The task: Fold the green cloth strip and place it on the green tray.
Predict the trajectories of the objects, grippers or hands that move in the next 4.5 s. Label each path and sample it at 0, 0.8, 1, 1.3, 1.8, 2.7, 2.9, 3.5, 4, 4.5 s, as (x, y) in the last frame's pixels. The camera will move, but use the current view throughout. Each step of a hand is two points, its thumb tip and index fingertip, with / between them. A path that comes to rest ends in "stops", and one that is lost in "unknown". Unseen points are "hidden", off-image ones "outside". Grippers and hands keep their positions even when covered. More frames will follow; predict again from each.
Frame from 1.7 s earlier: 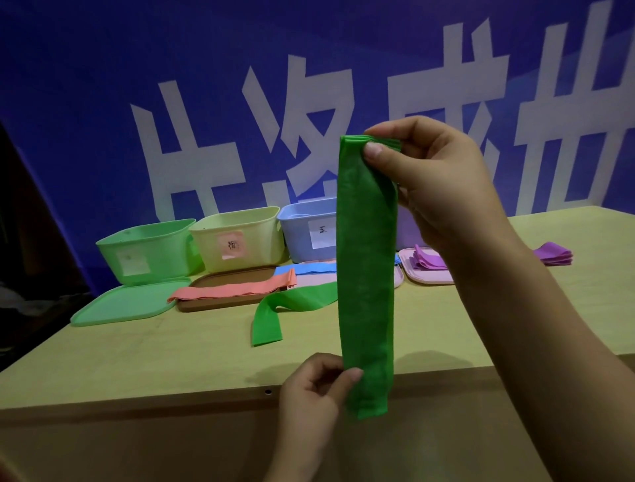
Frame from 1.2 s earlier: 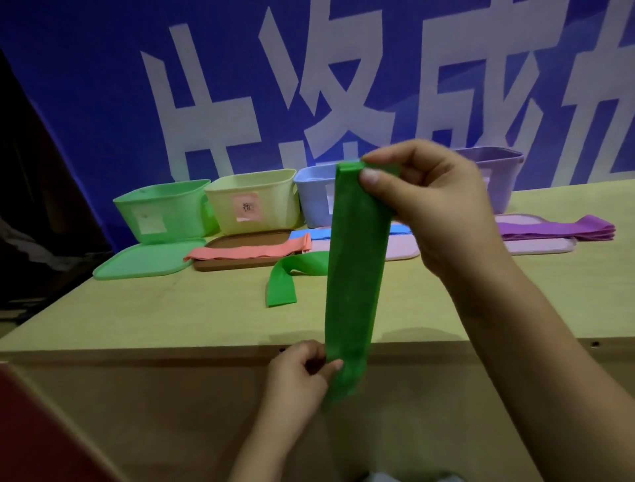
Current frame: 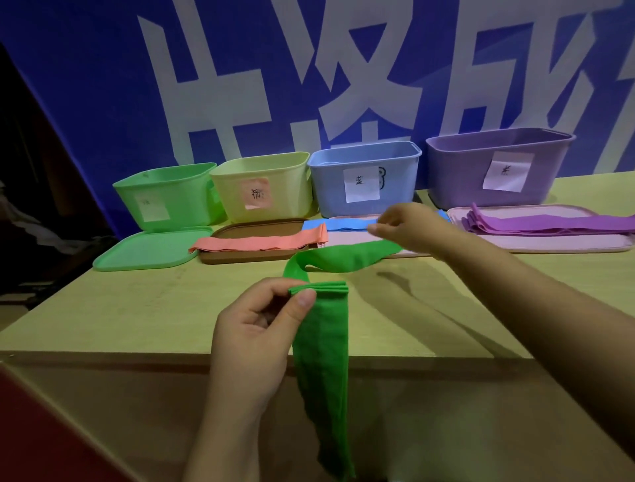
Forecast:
stack of green strips: (323, 373) (311, 379) (324, 378) (351, 373) (383, 380) (441, 257) (425, 410) (446, 403) (460, 420) (377, 343)
single green strip: (322, 258) (328, 257) (330, 235) (358, 217) (548, 396) (480, 414) (496, 415) hidden hidden hidden
left hand: (317, 292)/(322, 286) (309, 293)/(313, 274) (318, 292)/(328, 278) (322, 278)/(335, 250) (348, 257)/(349, 238) (417, 284)/(437, 264) (445, 296)/(439, 265) (425, 302)/(431, 277) (445, 328)/(442, 279) (382, 224)/(375, 189)
right hand: (365, 231)/(375, 229) (385, 204)/(390, 204) (377, 160)/(376, 154) (398, 64)/(379, 56) (480, 163)/(460, 158) (450, 282)/(445, 276) (456, 284)/(445, 275) (447, 292)/(455, 291) (452, 322)/(514, 282) (378, 418)/(368, 396)

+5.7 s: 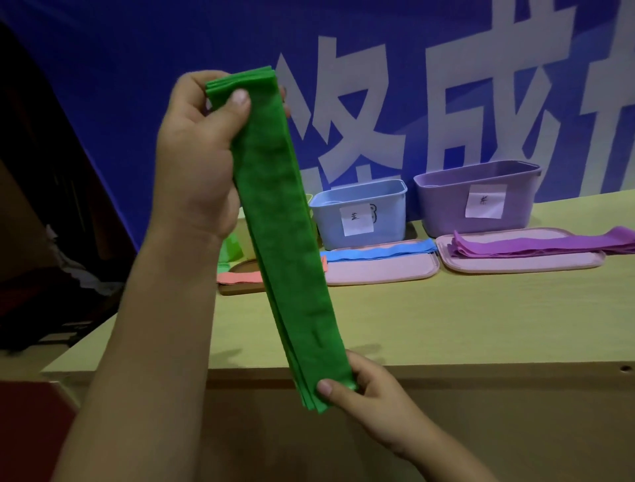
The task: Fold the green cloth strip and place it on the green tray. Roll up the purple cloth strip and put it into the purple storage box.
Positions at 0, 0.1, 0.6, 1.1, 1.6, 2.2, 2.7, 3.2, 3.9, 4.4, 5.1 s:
stack of green strips: (282, 238) (277, 236) (262, 264) (202, 260) (190, 263) (199, 277) stops
stack of purple strips: (546, 244) (546, 244) (546, 244) (546, 244) (546, 244) (546, 244) (546, 244) (546, 244) (563, 234) (555, 232) (511, 118)
left hand: (247, 99)/(249, 87) (227, 98)/(234, 85) (163, 242)/(163, 233) (125, 270)/(113, 259) (130, 264)/(133, 258) (148, 278)/(151, 276) (183, 233)/(181, 225) (390, 246)/(385, 222) (551, 213)/(537, 235) (535, 230)/(516, 249) (505, 154)/(479, 144)
right hand: (314, 383)/(309, 361) (319, 379)/(317, 367) (337, 280)/(344, 280) (253, 246)/(268, 236) (230, 254)/(239, 247) (237, 268)/(243, 261) (230, 235)/(241, 228) (450, 245)/(464, 232) (626, 226)/outside (611, 220)/(623, 222) (508, 42)/(512, 21)

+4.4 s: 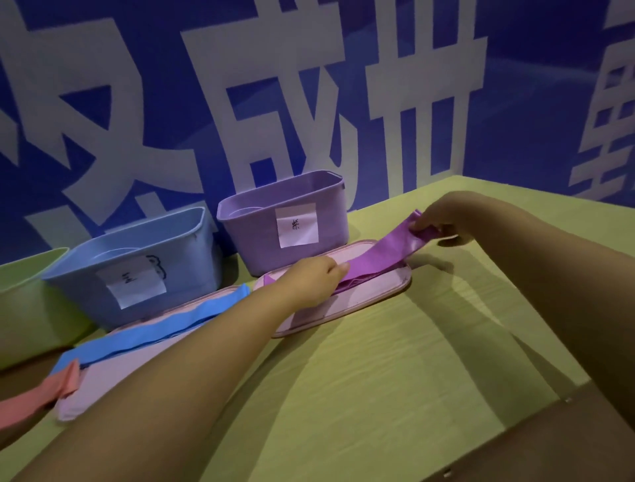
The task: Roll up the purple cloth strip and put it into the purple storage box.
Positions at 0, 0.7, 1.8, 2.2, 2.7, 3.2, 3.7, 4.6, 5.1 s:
stack of purple strips: (359, 266) (232, 174) outside outside outside outside outside outside outside
left hand: (346, 259)/(334, 283) (245, 187)/(215, 169) unknown
right hand: (410, 232)/(421, 231) outside unknown

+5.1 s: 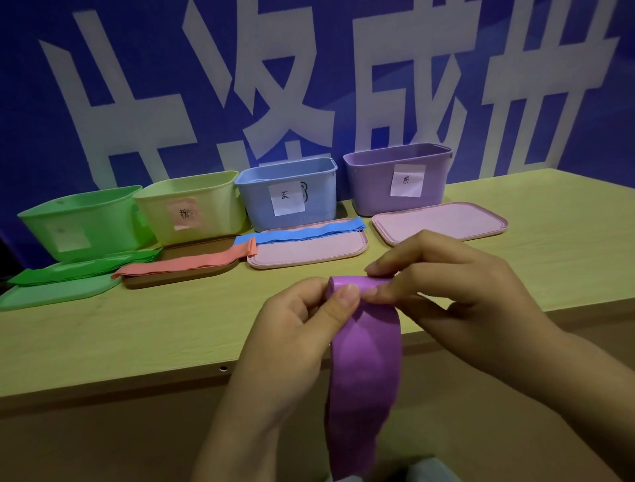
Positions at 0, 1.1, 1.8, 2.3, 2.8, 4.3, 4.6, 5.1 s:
stack of purple strips: (363, 368) (376, 351) (380, 355) (376, 335) (372, 352) (390, 313) (398, 316) (402, 315)
left hand: (364, 279)/(377, 285) (390, 301)/(387, 283) (383, 287)/(388, 277) (388, 276)/(388, 276) (382, 306)/(384, 275) (390, 295)/(392, 263) (381, 284)/(395, 260) (392, 279)/(398, 265)
right hand: (380, 296)/(363, 292) (369, 268)/(358, 252) (387, 271)/(368, 255) (374, 282)/(371, 265) (370, 300)/(354, 258) (430, 234)/(397, 191) (415, 235)/(384, 195) (411, 238)/(387, 202)

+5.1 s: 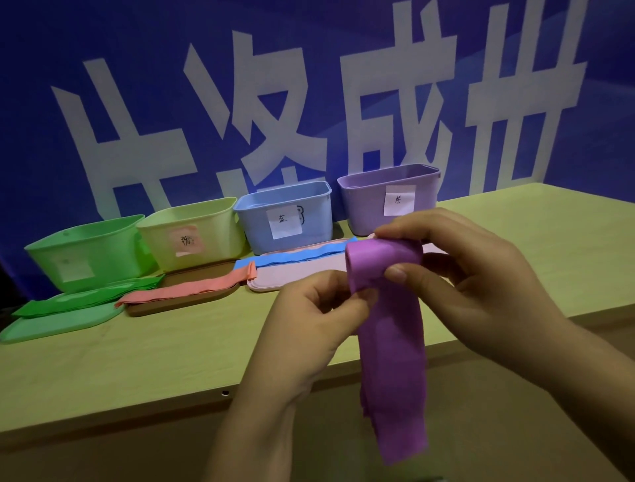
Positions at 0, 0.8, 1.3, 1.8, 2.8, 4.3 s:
stack of purple strips: (390, 333) (400, 348) (388, 320) (407, 335) (414, 347) (391, 323)
left hand: (381, 299)/(387, 286) (417, 305)/(407, 280) (405, 289)/(406, 265) (420, 278)/(418, 261) (426, 308)/(426, 288) (391, 312)/(402, 290)
right hand: (392, 262)/(371, 230) (403, 286)/(389, 269) (411, 271)/(389, 239) (388, 261)/(392, 239) (422, 281)/(408, 266) (416, 262)/(388, 221)

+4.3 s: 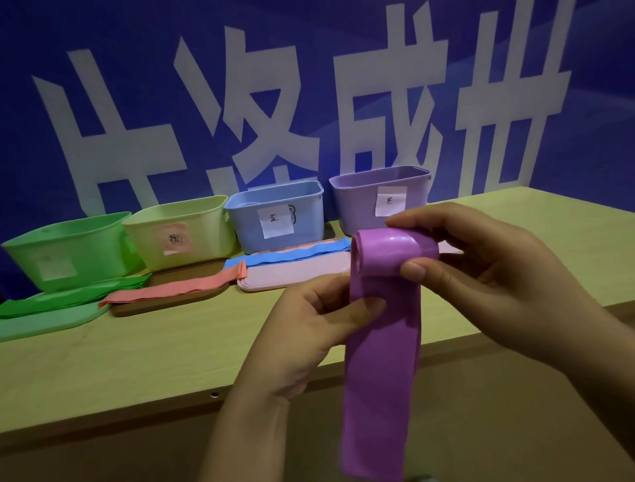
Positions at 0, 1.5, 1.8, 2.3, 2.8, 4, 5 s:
stack of purple strips: (385, 323) (387, 333) (389, 339) (408, 310) (410, 310) (410, 305) (391, 318)
left hand: (385, 311)/(396, 290) (418, 303)/(411, 296) (433, 319)/(412, 293) (401, 311)/(405, 287) (403, 303)/(412, 292) (400, 303)/(412, 289) (422, 308)/(405, 285)
right hand: (412, 262)/(383, 220) (391, 301)/(378, 263) (410, 288)/(376, 258) (434, 264)/(396, 221) (434, 268)/(398, 213) (431, 268)/(396, 214) (397, 305)/(375, 254)

